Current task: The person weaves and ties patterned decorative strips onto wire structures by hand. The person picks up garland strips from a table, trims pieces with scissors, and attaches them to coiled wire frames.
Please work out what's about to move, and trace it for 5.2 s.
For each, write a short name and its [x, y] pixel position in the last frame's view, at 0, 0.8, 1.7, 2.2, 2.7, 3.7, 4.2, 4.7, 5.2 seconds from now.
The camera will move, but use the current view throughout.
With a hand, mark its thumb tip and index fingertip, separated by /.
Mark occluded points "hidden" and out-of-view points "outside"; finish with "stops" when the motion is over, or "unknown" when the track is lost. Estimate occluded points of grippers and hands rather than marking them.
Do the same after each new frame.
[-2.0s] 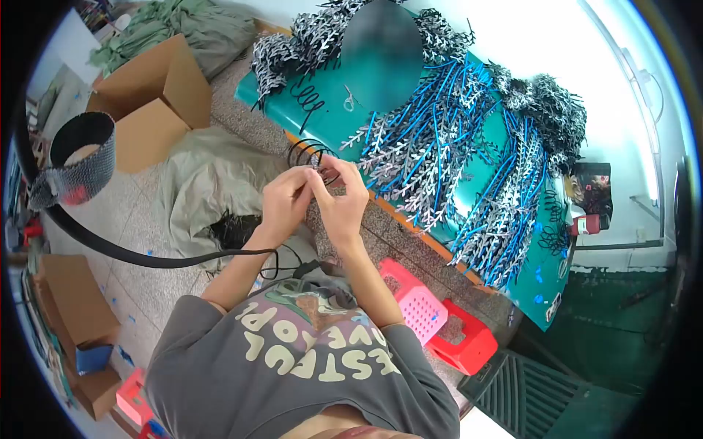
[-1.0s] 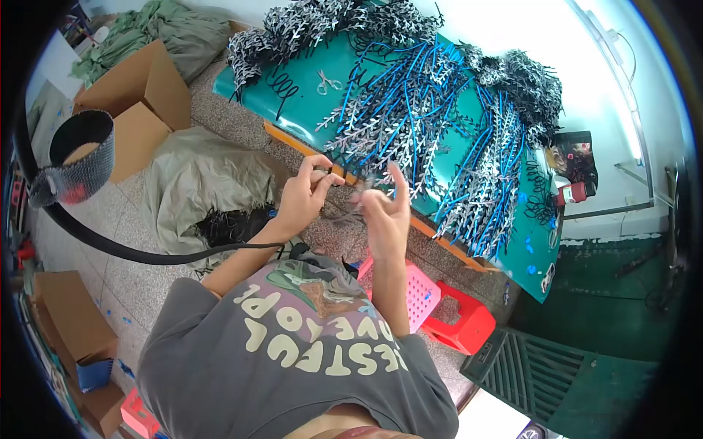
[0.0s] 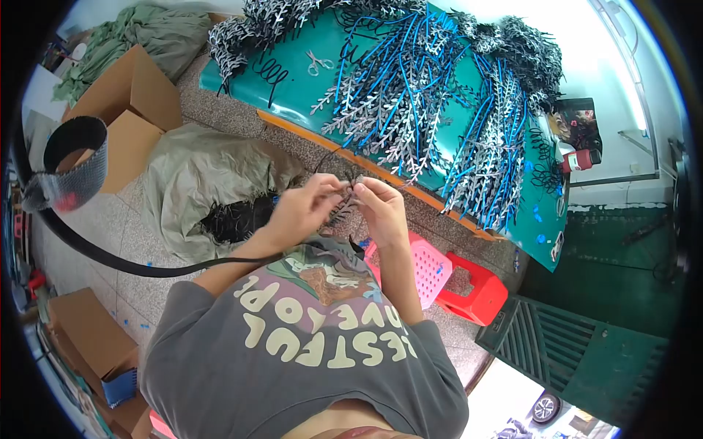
black coiled strip with silver leaf garland: [339, 182] [347, 203] [337, 199] [342, 211] [337, 214] [345, 219] [339, 229] [334, 223] [331, 222]
left hand: [331, 193]/[332, 177] [339, 199]/[350, 193] [335, 188]/[346, 180] [346, 203]/[347, 192] [341, 197]/[338, 186] [353, 225]/[351, 209] [340, 234]/[333, 243] [346, 221]/[346, 234] [345, 205]/[343, 235]
right hand: [360, 187]/[357, 180] [378, 195]/[373, 194] [345, 201]/[377, 173] [378, 191]/[383, 184] [359, 201]/[361, 192] [364, 200]/[366, 192] [364, 194]/[360, 190] [362, 198]/[358, 190] [357, 202]/[352, 195]

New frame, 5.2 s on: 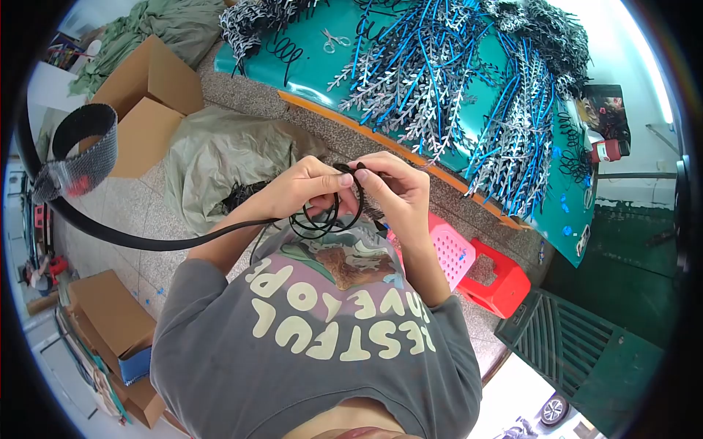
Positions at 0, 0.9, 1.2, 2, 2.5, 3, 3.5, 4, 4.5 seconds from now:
black coiled strip with silver leaf garland: [334, 198] [334, 201] [340, 199] [299, 140] [249, 130] [217, 94] [186, 107] [181, 88] [172, 72]
left hand: [348, 179]/[348, 213] [350, 179]/[349, 218] [349, 180]/[344, 207] [300, 110]/[289, 110] [232, 93]/[221, 104] [204, 61]/[195, 63] [177, 73]/[164, 72] [178, 62]/[172, 76] [159, 53]/[153, 65]
right hand: [363, 177]/[356, 168] [363, 179]/[356, 171] [356, 178]/[354, 166] [332, 142]/[328, 127] [306, 119]/[291, 125] [262, 84]/[254, 91] [214, 86]/[215, 92] [201, 52]/[198, 62] [212, 51]/[210, 68]

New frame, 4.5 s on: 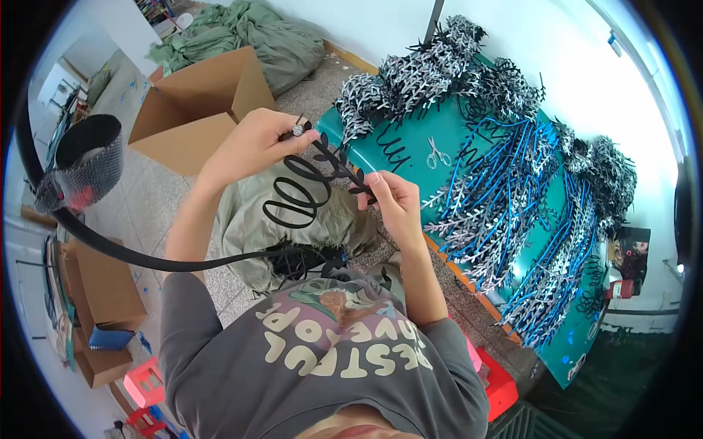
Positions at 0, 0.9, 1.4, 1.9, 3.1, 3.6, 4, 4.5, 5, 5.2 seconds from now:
black coiled strip with silver leaf garland: [319, 173] [337, 193] [336, 184] [313, 188] [326, 198] [315, 176] [322, 179] [336, 199] [401, 254] [436, 265]
left hand: [312, 143]/[295, 148] [296, 162]/[295, 154] [324, 177]/[322, 180] [291, 169]/[293, 166] [315, 179]/[315, 172] [300, 157]/[298, 160] [299, 162]/[284, 157] [321, 185]/[300, 178] [385, 230]/[375, 227] [424, 269]/[417, 269]
right hand: [372, 177]/[358, 188] [344, 180]/[341, 187] [340, 174]/[330, 176] [365, 185]/[351, 201] [347, 197]/[344, 200] [364, 190]/[354, 210] [363, 195]/[360, 214] [363, 220]/[360, 225] [406, 257]/[399, 261] [436, 276]/[427, 278]

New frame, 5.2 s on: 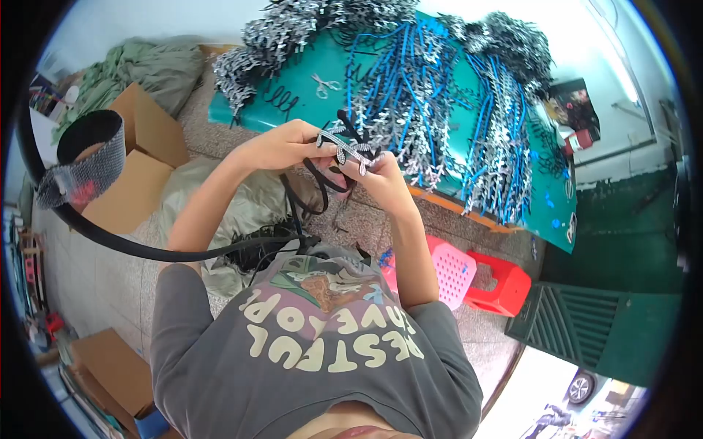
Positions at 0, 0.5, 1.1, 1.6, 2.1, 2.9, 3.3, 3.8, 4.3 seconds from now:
black coiled strip with silver leaf garland: [339, 154] [411, 172] [447, 198] [464, 212] [469, 216] [456, 174] [450, 166] [435, 190] [418, 174]
left hand: [327, 162]/[323, 167] [405, 159]/[388, 164] [444, 182]/[429, 197] [451, 202]/[435, 198] [452, 207]/[446, 200] [450, 160]/[436, 166] [442, 154]/[435, 173] [430, 184]/[426, 186] [416, 170]/[416, 168]
right hand: [346, 164]/[341, 172] [446, 193]/[431, 210] [486, 221]/[467, 232] [497, 234]/[477, 240] [491, 235]/[476, 242] [456, 175]/[448, 177] [448, 166]/[440, 166] [443, 191]/[437, 188] [461, 211]/[451, 221]

